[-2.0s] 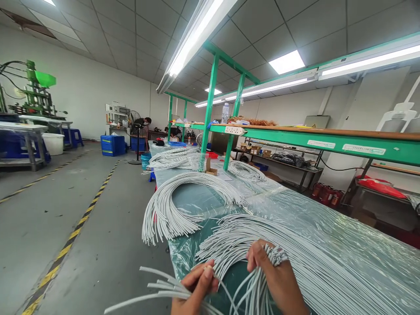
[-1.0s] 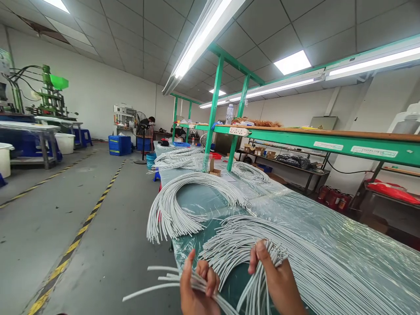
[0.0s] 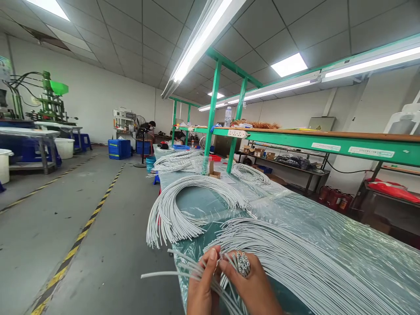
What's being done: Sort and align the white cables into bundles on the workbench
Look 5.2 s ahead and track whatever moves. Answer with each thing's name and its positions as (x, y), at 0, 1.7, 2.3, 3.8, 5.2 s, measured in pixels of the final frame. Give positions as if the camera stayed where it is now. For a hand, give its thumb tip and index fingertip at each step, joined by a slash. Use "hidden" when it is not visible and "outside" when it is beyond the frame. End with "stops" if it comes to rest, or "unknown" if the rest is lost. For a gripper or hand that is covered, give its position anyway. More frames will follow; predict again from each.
bundle of white cables: (236, 282) (247, 290) (238, 286) (239, 288) (276, 275)
left hand: (215, 250)/(214, 248) (228, 280)/(232, 278) (235, 280)/(241, 269) (228, 288)/(236, 292) (286, 300)/(280, 230)

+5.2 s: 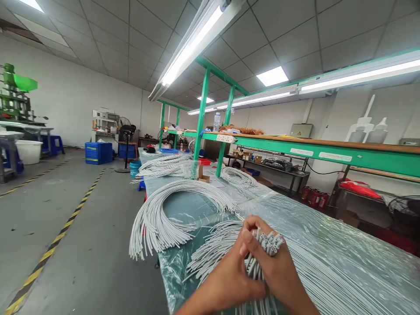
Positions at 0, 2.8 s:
bundle of white cables: (257, 273) outside
left hand: (266, 295)/(262, 230) (298, 301)/(290, 300)
right hand: (245, 230)/(245, 245) outside/(338, 264)

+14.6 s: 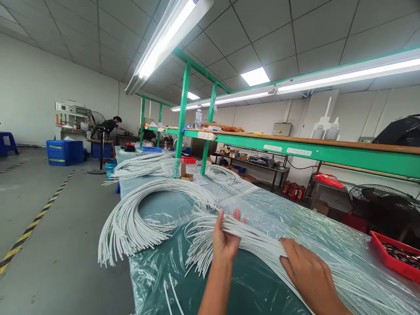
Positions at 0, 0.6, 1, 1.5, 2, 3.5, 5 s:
loose bunch of white cables: (266, 246) (250, 272) (252, 244) (237, 258) (233, 269) (226, 255) (236, 252)
left hand: (224, 213)/(225, 218) (224, 223)/(230, 227) (205, 219)/(209, 215) (200, 218)/(205, 222) (223, 226)/(226, 234) (205, 221)/(212, 217) (243, 252)/(256, 300)
right hand: (288, 248)/(281, 242) (286, 289)/(272, 279) (274, 255)/(268, 246) (264, 260)/(253, 256) (264, 175)/(259, 175) (227, 262)/(221, 264) (255, 174)/(257, 182)

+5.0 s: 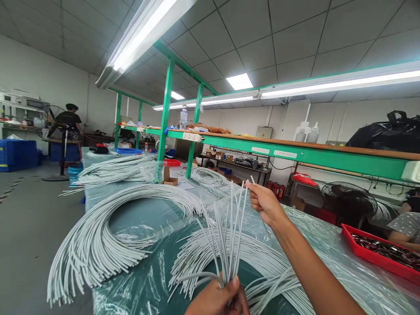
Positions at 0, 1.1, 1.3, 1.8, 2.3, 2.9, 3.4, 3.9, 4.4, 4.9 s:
left hand: (236, 270)/outside (240, 264)/(253, 278) (233, 257)/(246, 258) (237, 267)/(253, 285) (234, 260)/(246, 281) (238, 270)/(251, 293) (242, 274)/(254, 298) (244, 275)/(253, 276) (247, 279)/(253, 280) (247, 283)/(251, 281)
right hand: (247, 180)/(249, 188) (253, 183)/(247, 183) (265, 174)/(256, 179) (232, 214)/(244, 227) (228, 252)/(241, 263) (282, 182)/(276, 197) (235, 218)/(243, 224) (264, 183)/(267, 200) (252, 180)/(250, 196) (251, 180)/(257, 197)

